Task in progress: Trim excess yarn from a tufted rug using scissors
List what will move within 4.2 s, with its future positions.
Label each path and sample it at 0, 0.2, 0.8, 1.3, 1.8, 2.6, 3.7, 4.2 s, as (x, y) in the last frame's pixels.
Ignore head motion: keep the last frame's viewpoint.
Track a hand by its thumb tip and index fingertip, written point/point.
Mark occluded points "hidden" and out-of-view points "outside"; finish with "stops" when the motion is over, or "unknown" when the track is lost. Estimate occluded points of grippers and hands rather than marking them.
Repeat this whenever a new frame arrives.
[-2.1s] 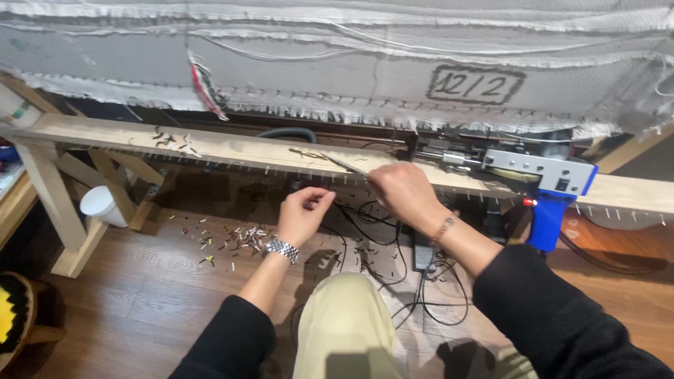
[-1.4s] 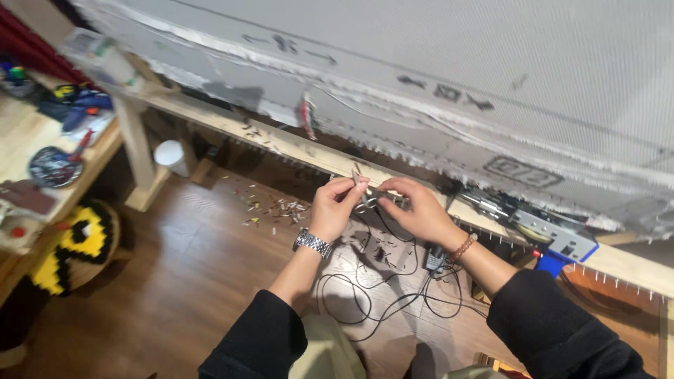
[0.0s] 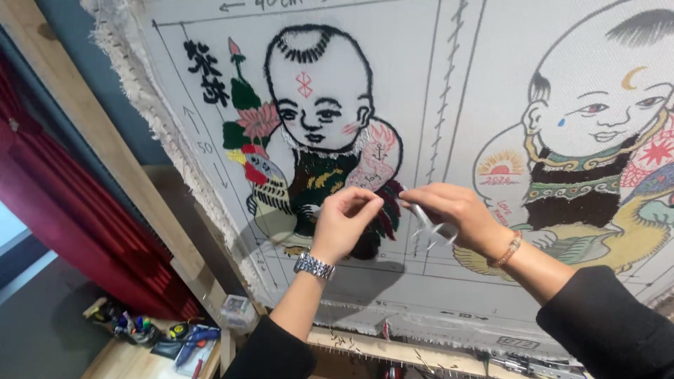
small silver scissors: (423, 219) (437, 179) (404, 148) (376, 171) (354, 173) (344, 171) (365, 149) (369, 149)
left hand: (381, 203)/(380, 197) (359, 175)/(355, 164) (351, 145)/(364, 106) (334, 126)/(355, 111) (331, 131)/(341, 114) (322, 138)/(326, 135) (325, 150)/(323, 151) (315, 168)/(311, 169)
right hand: (414, 208)/(405, 201) (404, 172)/(396, 167) (378, 141)/(369, 135) (354, 160)/(350, 155) (333, 162)/(332, 156) (325, 161)/(323, 156) (345, 144)/(338, 149) (353, 143)/(345, 149)

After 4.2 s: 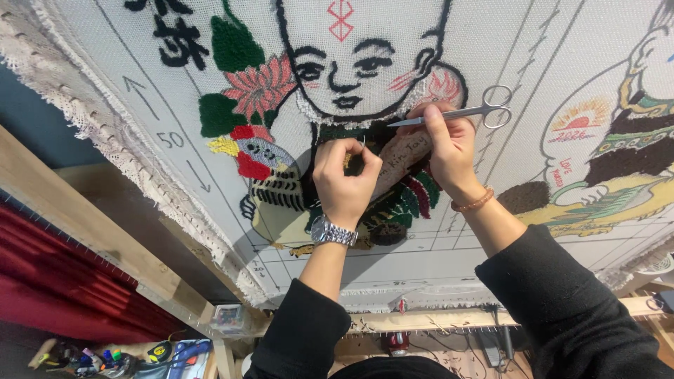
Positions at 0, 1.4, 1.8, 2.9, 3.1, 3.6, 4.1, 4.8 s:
small silver scissors: (453, 114) (432, 141) (391, 185) (397, 151) (394, 150) (394, 148) (407, 162) (435, 177)
left hand: (363, 150)/(360, 152) (372, 148)/(381, 148) (362, 160)/(368, 158) (337, 129)/(338, 126) (335, 129)/(339, 128) (337, 130)/(340, 132) (334, 146)/(346, 151) (365, 168)/(365, 163)
right hand: (430, 107)/(409, 118) (395, 140)/(395, 138) (392, 186)/(380, 169) (420, 172)/(417, 181) (412, 170)/(421, 181) (410, 174)/(411, 179) (433, 186)/(430, 194) (461, 208)/(446, 204)

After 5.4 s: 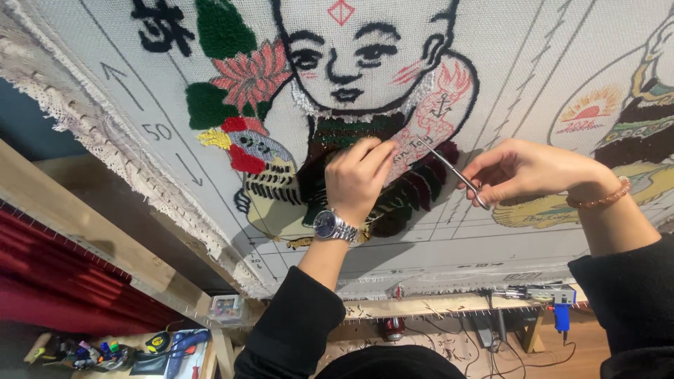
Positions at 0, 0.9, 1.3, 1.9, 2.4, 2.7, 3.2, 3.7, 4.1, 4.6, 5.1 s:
small silver scissors: (453, 171) (430, 130) (414, 119) (403, 116) (405, 119) stops
left hand: (395, 150)/(395, 146) (360, 126)/(360, 89) (356, 121)/(359, 83) (347, 118)/(356, 84) (347, 117)/(356, 83) (347, 118)/(356, 84) (348, 118)/(356, 85) (355, 113)/(350, 108) (352, 112)/(350, 111) (353, 117)/(349, 116) (350, 124)/(327, 140)
right hand: (476, 202)/(462, 197) (459, 161)/(453, 135) (448, 135)/(438, 128) (440, 134)/(437, 132) (440, 135)/(434, 135) (443, 138)/(438, 131) (441, 137)/(437, 136) (446, 134)/(432, 121) (442, 136)/(438, 133) (442, 132)/(433, 132) (438, 138)/(427, 125)

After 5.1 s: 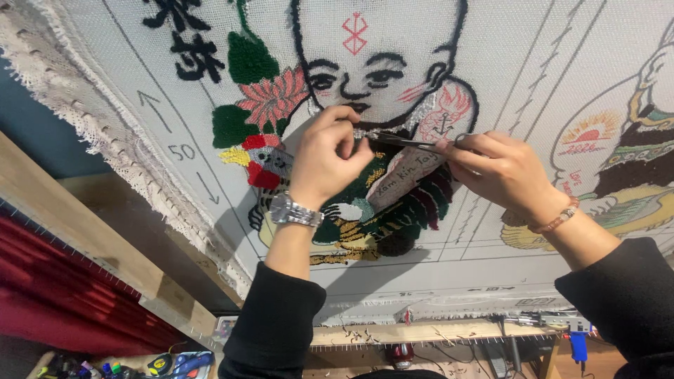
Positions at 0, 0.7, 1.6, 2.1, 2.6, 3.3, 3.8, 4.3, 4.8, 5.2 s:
small silver scissors: (418, 144) (417, 149) (406, 133) (417, 138) (421, 138) (405, 154) (420, 150) (418, 149) (416, 150) (430, 169)
left hand: (365, 145)/(344, 160) (316, 137)/(339, 112) (323, 138)/(337, 113) (361, 131)/(346, 121) (356, 128)/(356, 126) (320, 148)/(327, 146) (370, 147)/(359, 145) (361, 147)/(361, 145) (359, 153)/(359, 152) (341, 176)/(331, 197)
right hand: (449, 159)/(438, 147) (446, 162)/(436, 150) (441, 150)/(431, 141) (450, 153)/(439, 143) (457, 154)/(445, 144) (436, 165)/(425, 161) (456, 163)/(444, 156) (451, 163)/(440, 155) (454, 162)/(437, 157) (458, 186)/(448, 170)

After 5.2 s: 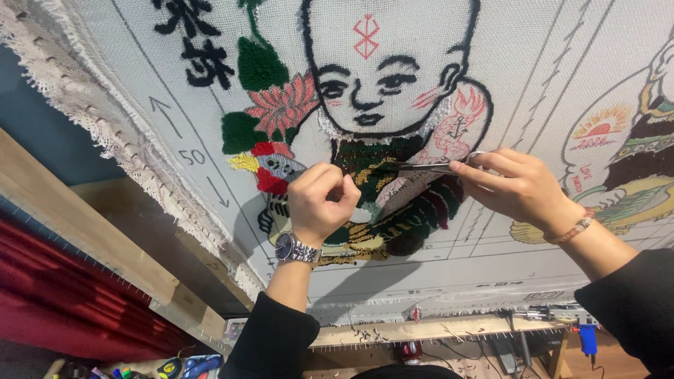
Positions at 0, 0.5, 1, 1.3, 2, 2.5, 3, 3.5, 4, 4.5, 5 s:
small silver scissors: (434, 166) (432, 166) (417, 152) (400, 149) (389, 152) (395, 147) (388, 163) (362, 217) (384, 163) (362, 138) (356, 133)
left hand: (346, 177)/(337, 198) (328, 150)/(327, 143) (329, 142)/(325, 134) (329, 140)/(329, 137) (324, 157)/(320, 156) (324, 141)/(320, 137) (365, 160)/(372, 156) (371, 197)/(370, 206) (323, 132)/(320, 93) (318, 119)/(321, 90) (313, 125)/(321, 88)
right hand: (463, 182)/(453, 167) (459, 178)/(447, 167) (447, 166)/(436, 156) (430, 166)/(418, 154) (418, 164)/(404, 157) (428, 161)/(414, 153) (410, 184)/(397, 171) (380, 187)/(364, 179) (357, 137)/(341, 117) (327, 119)/(326, 113) (326, 112)/(325, 107)

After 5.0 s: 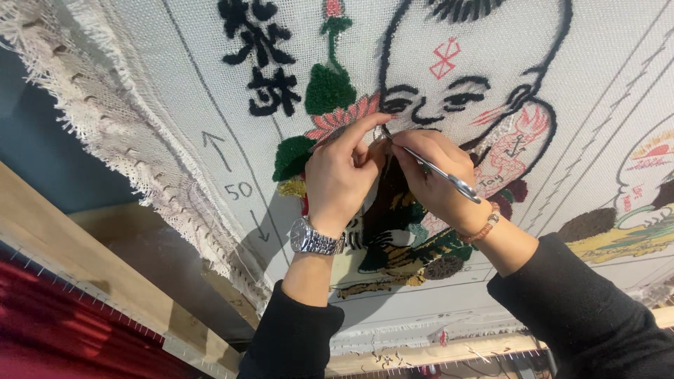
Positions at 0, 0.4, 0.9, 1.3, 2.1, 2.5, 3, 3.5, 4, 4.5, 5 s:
small silver scissors: (432, 166) (436, 171) (437, 170) (433, 167) (439, 173) (430, 166) (434, 167) (433, 168) (451, 171) (443, 193) (437, 185)
right hand: (396, 143)/(395, 139) (397, 149)/(397, 143) (399, 147)/(398, 143) (394, 145)/(394, 141) (396, 151)/(396, 147) (396, 143)/(394, 141) (396, 143)/(394, 140) (395, 145)/(396, 140) (405, 152)/(404, 147) (405, 174)/(403, 169) (403, 162)/(401, 158)

